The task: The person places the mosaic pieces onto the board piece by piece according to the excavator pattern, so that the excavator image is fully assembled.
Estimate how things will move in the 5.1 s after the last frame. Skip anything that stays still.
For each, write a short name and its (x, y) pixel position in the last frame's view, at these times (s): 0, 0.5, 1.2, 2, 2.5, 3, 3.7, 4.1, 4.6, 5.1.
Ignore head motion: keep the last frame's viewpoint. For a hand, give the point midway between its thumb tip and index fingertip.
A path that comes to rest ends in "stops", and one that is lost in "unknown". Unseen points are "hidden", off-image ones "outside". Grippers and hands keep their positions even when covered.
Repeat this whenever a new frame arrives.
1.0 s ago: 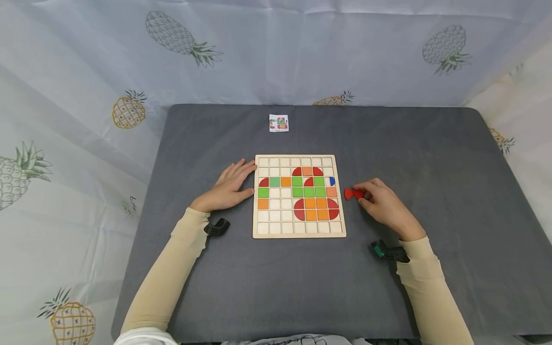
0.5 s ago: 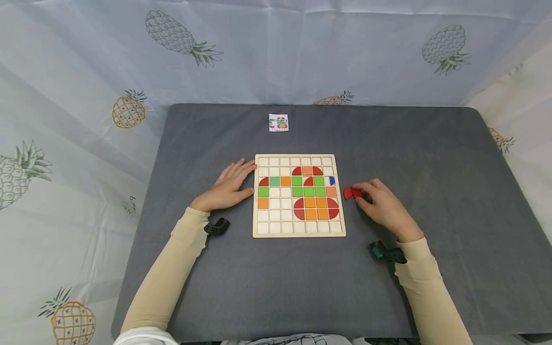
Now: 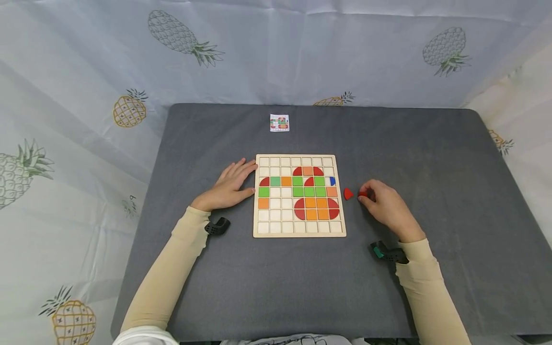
red quarter-circle tile: (361, 193) (344, 183) (288, 199) (274, 216) stops
right hand: (363, 197) (346, 188) (291, 201) (276, 217) (273, 216) (273, 214) (319, 183) (350, 179) (353, 191) (347, 195)

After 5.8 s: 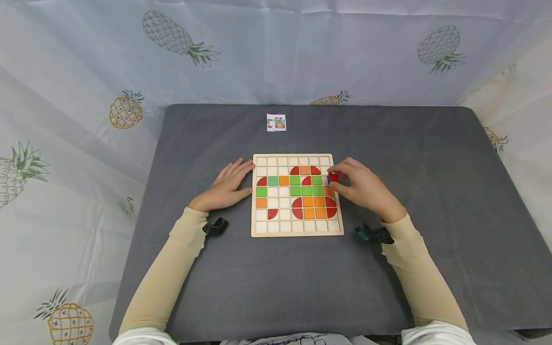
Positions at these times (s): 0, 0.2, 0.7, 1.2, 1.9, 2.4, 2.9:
red quarter-circle tile: (333, 177) (316, 176) (283, 185) (268, 195) (258, 214) stops
right hand: (331, 181) (314, 179) (279, 189) (264, 200) (253, 217) stops

